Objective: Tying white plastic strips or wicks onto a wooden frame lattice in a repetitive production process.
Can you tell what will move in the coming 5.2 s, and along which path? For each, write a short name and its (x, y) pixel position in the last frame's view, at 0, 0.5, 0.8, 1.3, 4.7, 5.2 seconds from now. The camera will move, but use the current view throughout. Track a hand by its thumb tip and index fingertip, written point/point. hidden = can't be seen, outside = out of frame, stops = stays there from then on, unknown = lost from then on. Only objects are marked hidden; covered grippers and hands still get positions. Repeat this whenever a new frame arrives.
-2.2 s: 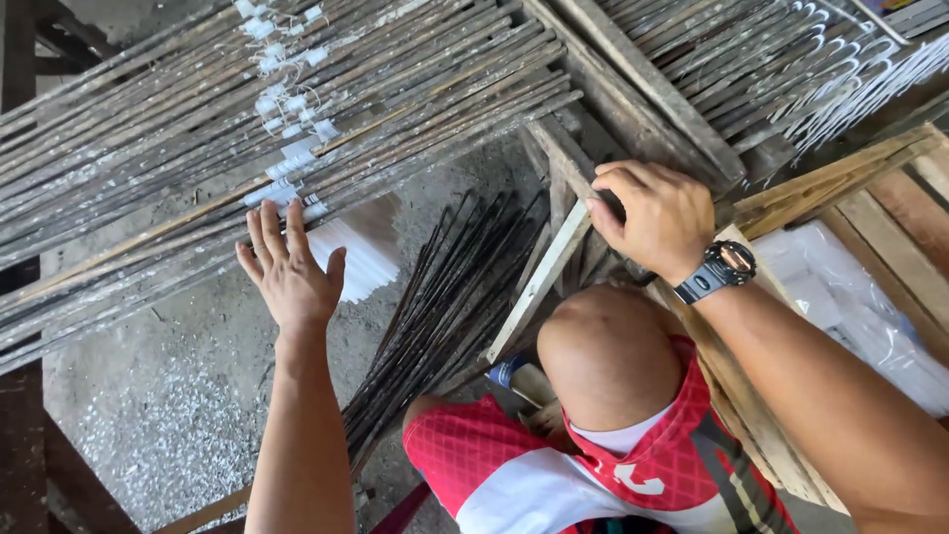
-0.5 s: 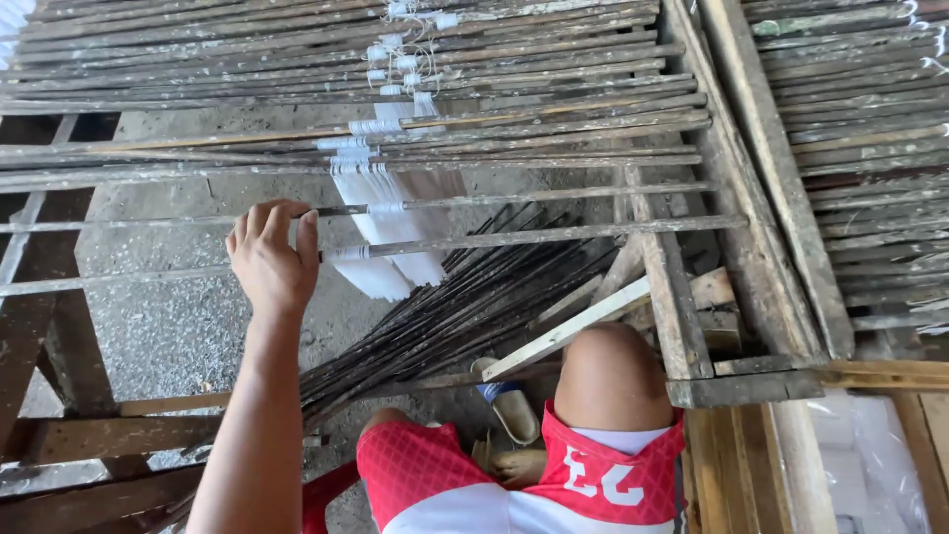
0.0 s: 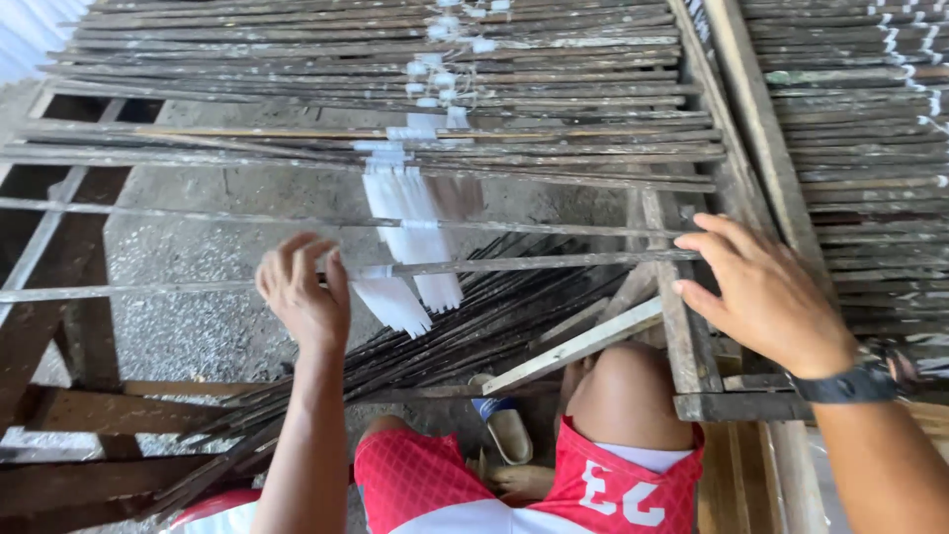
thin wax-speckled wooden stick: (363, 273) (362, 290) (376, 286) (395, 287) (407, 281) (432, 265)
thin wax-speckled wooden stick: (356, 223) (364, 231) (382, 228) (399, 229) (416, 232) (416, 232)
bunch of thin white candles: (391, 301) (398, 317) (400, 309) (404, 316) (420, 310) (443, 298)
left hand: (330, 249)/(325, 247) (335, 263)/(338, 283) (339, 270)/(339, 284) (365, 292)/(354, 290) (394, 236)/(382, 242) (398, 232)/(383, 219)
right hand: (683, 292)/(685, 246) (684, 322)/(693, 268) (677, 325)/(694, 264) (675, 319)/(690, 258) unknown

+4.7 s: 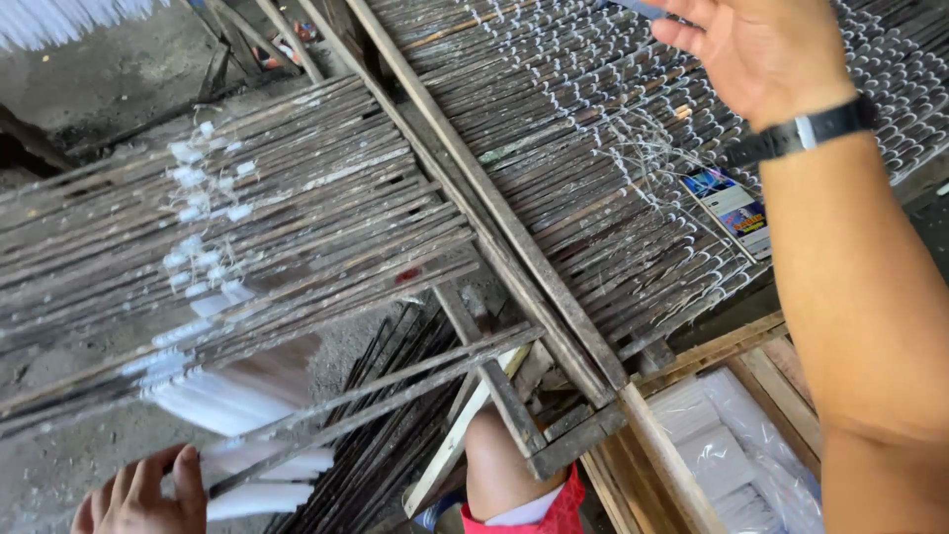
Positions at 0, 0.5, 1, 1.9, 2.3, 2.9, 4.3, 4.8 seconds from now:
thin wax-speckled wooden stick: (222, 487) (176, 512) outside outside outside (213, 533) stops
bunch of thin white candles: (259, 500) outside outside outside outside outside stops
short white string: hidden hidden hidden hidden outside (436, 475) outside outside
left hand: (187, 447)/(181, 457) (160, 466)/(144, 456) (161, 496)/(146, 492) (66, 527)/(73, 519) outside outside outside outside

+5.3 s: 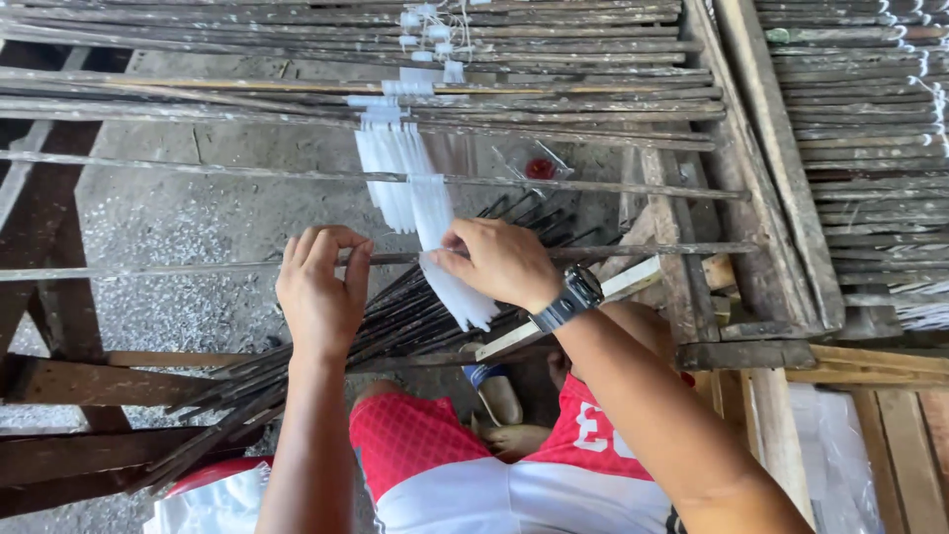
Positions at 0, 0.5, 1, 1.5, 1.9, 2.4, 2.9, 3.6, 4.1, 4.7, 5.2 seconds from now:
thin wax-speckled wooden stick: (385, 260) (396, 275) (400, 271) (396, 268) (415, 275) stops
bunch of thin white candles: (461, 297) (421, 302) (441, 296) (452, 318) (425, 299) (460, 304) (448, 306) (456, 302) stops
short white string: (442, 249) (432, 263) (438, 267) (441, 262) (442, 258) (433, 270) (438, 267) (446, 263) (448, 270) (438, 267) (442, 265)
left hand: (363, 238)/(359, 246) (378, 257)/(373, 268) (380, 259)/(373, 269) (382, 265)/(373, 271) (393, 262)/(385, 266) (416, 267)/(409, 269) (423, 271)/(419, 268) (447, 278)/(435, 275) (434, 279)/(428, 279) stops
right hand: (438, 254)/(450, 248) (431, 260)/(467, 280) (437, 265)/(448, 267) (441, 258)/(448, 252) (444, 263)/(454, 275) (448, 262)/(453, 273) (450, 261)/(452, 270) (456, 258)/(451, 269) (474, 259)/(451, 257) (446, 262)/(441, 262) (450, 256)/(451, 258)

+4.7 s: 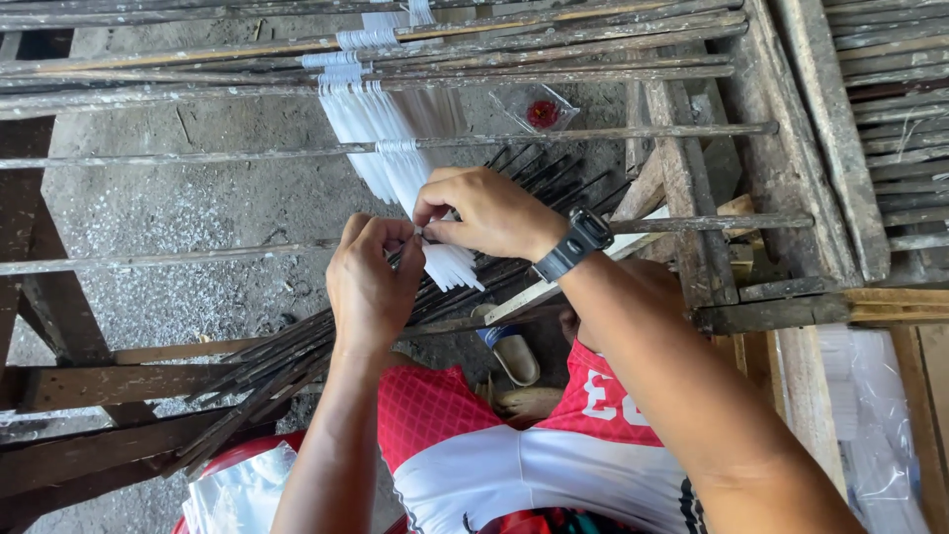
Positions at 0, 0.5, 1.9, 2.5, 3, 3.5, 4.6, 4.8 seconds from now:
short white string: (420, 233) (424, 230) (426, 231) (424, 232) (424, 230) (421, 230) (430, 215) (448, 206)
left hand: (415, 241)/(407, 241) (416, 240)/(409, 243) (411, 236)/(414, 235) (411, 238)/(411, 242) (410, 238)/(413, 242) (407, 241)/(409, 242) (385, 231)/(390, 230) (419, 225)/(420, 213)
right hand: (427, 226)/(422, 226) (431, 219)/(432, 221) (438, 226)/(445, 229) (436, 220)/(436, 223) (435, 218)/(436, 213) (431, 226)/(442, 229) (452, 195)/(459, 198) (451, 193)/(456, 197)

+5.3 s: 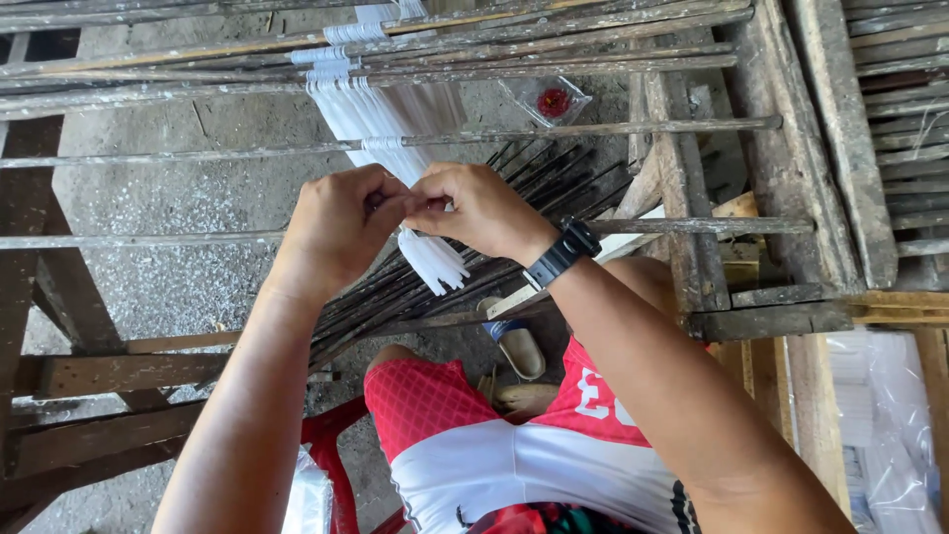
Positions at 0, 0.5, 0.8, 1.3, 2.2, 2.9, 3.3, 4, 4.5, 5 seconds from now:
bunch of thin white candles: (432, 261) (432, 257) (435, 258) (432, 259) (432, 263) (432, 261) (439, 269) (443, 275) (424, 281) hidden
short white string: (411, 209) (410, 212) (418, 189) (425, 186) (430, 183) (436, 180) (433, 172) (440, 161) (417, 191) (404, 269)
left hand: (401, 201)/(402, 203) (370, 131)/(351, 106) (420, 198)/(409, 184) (422, 190)/(421, 203) (424, 198)/(422, 214) (426, 195)/(424, 206) (445, 183)/(424, 168) (430, 166)/(428, 174) (404, 182)/(405, 192) (381, 273)/(383, 279)
right hand: (411, 219)/(407, 213) (410, 203)/(414, 206) (416, 184)/(421, 184) (420, 175)/(423, 172) (426, 158)/(426, 157) (436, 152)/(435, 153) (438, 153)/(439, 153) (440, 155)/(440, 160) (440, 179)/(431, 183) (414, 275)/(397, 283)

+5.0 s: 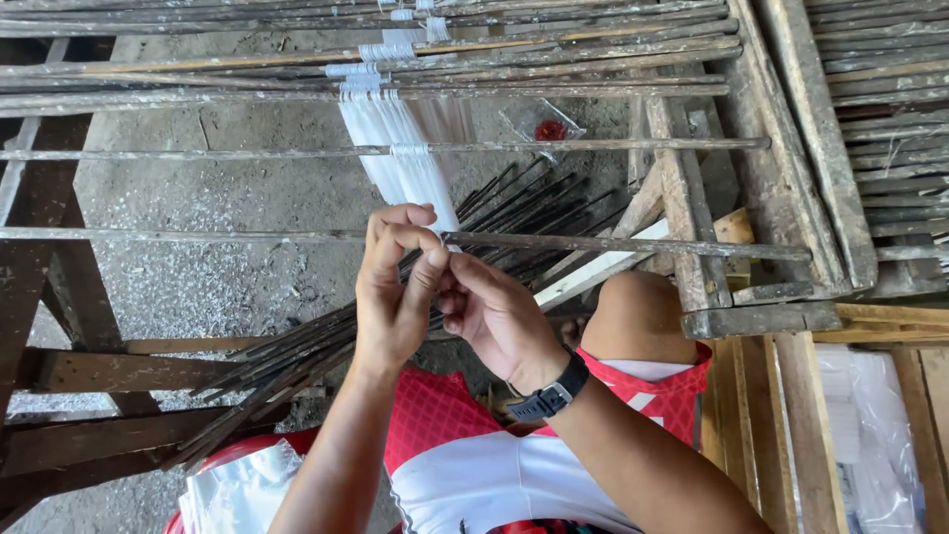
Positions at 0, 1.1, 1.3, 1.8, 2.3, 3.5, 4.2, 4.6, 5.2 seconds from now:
bunch of thin white candles: hidden (446, 283) (448, 278) (452, 271) (454, 269) (455, 268) (460, 265) (457, 264) (464, 260)
short white string: (449, 249) (454, 252) (459, 249) (464, 243) (468, 230) (458, 228) (467, 227) (462, 231) (466, 225)
left hand: (435, 247)/(435, 254) (442, 243)/(449, 242) (447, 241)/(449, 242) (453, 233)/(450, 232) (451, 226)/(456, 232) (445, 222)/(456, 239) (453, 221)/(461, 238) (454, 222)/(461, 237) (452, 240)/(461, 226)
right hand: (454, 259)/(435, 268) (461, 257)/(458, 262) (465, 253)/(461, 258) (471, 252)/(467, 257) (485, 226)/(483, 230) (465, 229)/(467, 219) (468, 227)/(471, 229) (467, 223)/(470, 229) (475, 221)/(476, 230)

